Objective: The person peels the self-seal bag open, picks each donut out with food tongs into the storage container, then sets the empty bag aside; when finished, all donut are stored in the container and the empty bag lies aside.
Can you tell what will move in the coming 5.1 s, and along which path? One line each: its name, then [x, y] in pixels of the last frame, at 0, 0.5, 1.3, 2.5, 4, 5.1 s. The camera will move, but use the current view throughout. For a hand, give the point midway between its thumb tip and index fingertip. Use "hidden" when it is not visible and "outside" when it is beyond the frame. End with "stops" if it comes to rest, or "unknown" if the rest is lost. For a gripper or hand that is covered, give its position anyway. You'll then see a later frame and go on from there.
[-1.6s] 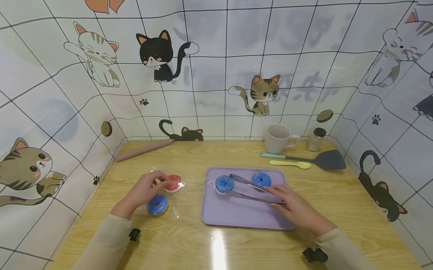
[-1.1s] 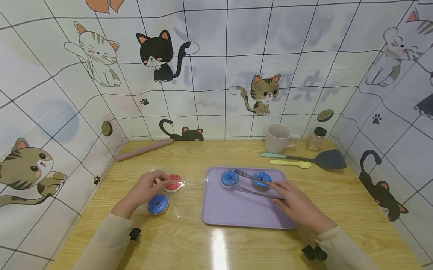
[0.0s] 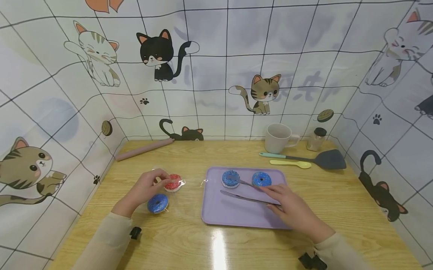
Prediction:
metal food tongs: [252, 193] [232, 196] [200, 200] [189, 199] [227, 202] [291, 205]
blue donut with tan base: [158, 203] [158, 203] [158, 203] [158, 199] [195, 197] [253, 194]
right hand: [266, 196] [246, 200] [213, 201] [203, 200] [241, 205] [306, 210]

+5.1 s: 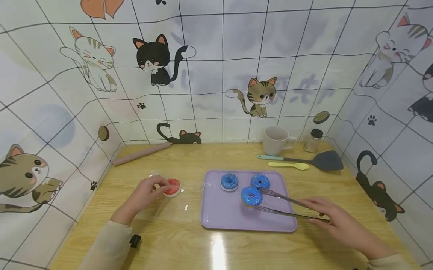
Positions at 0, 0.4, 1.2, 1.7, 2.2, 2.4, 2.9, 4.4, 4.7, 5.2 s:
metal food tongs: [290, 207] [303, 210] [305, 213] [288, 202] [242, 200] [230, 199] [208, 196] [196, 194] stops
blue donut with tan base: [252, 197] [263, 204] [266, 206] stops
right hand: [304, 212] [317, 214] [320, 216] [299, 205] [256, 202] [243, 201] [221, 198] [209, 198] [210, 197] [213, 197]

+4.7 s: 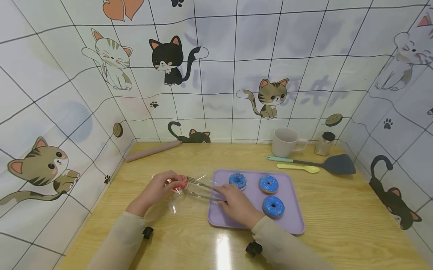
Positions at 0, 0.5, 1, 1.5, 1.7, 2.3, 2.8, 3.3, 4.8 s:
metal food tongs: [204, 191] [207, 190] [214, 194] [225, 197] [226, 197] [237, 197] [254, 204] [271, 216] [324, 200]
red sprinkled donut: [179, 183] [182, 183] [186, 187] [193, 189] [194, 188] [203, 187] [218, 192] [233, 202] [236, 205]
clear self-seal plastic bag: [186, 195] [186, 193] [187, 193] [186, 193] [186, 193] [185, 193] [185, 193] [184, 193] [174, 197]
left hand: [184, 183] [184, 184] [181, 184] [180, 185] [179, 185] [178, 185] [177, 184] [177, 184] [165, 190]
right hand: [218, 195] [221, 196] [228, 198] [237, 200] [238, 201] [249, 201] [267, 210] [285, 223] [331, 208]

